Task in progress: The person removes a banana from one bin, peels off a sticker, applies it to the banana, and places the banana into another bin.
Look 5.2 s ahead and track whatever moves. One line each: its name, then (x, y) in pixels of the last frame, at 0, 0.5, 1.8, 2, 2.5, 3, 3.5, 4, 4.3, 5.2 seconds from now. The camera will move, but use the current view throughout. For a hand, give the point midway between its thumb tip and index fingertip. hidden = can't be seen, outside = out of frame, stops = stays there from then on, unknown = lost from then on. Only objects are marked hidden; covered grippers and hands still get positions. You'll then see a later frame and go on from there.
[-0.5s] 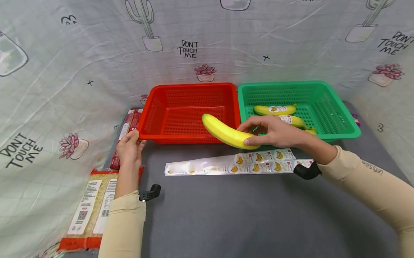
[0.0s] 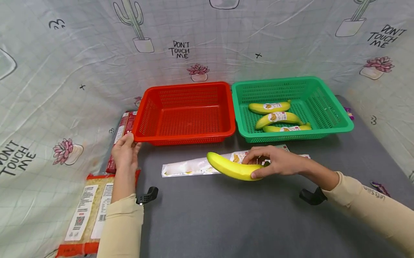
yellow banana: (235, 170) (243, 184) stops
left hand: (129, 132) (128, 132) (161, 146) (193, 155) (224, 155) stops
right hand: (246, 171) (253, 185) (251, 188) (251, 188) (251, 188) (251, 188) (251, 187) (243, 155) (235, 154) (233, 158)

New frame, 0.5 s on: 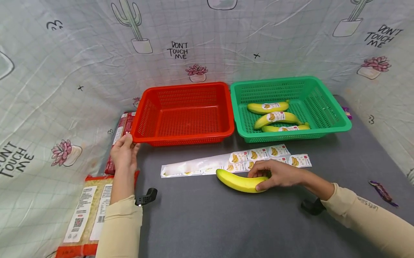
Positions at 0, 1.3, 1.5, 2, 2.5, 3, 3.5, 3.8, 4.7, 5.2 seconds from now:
left hand: (127, 133) (160, 146) (192, 155) (223, 156) (223, 158) (222, 155) (222, 155) (222, 156) (225, 156) (226, 158)
right hand: (252, 185) (250, 188) (250, 188) (250, 188) (250, 188) (250, 186) (242, 155) (234, 154) (232, 158) (233, 158)

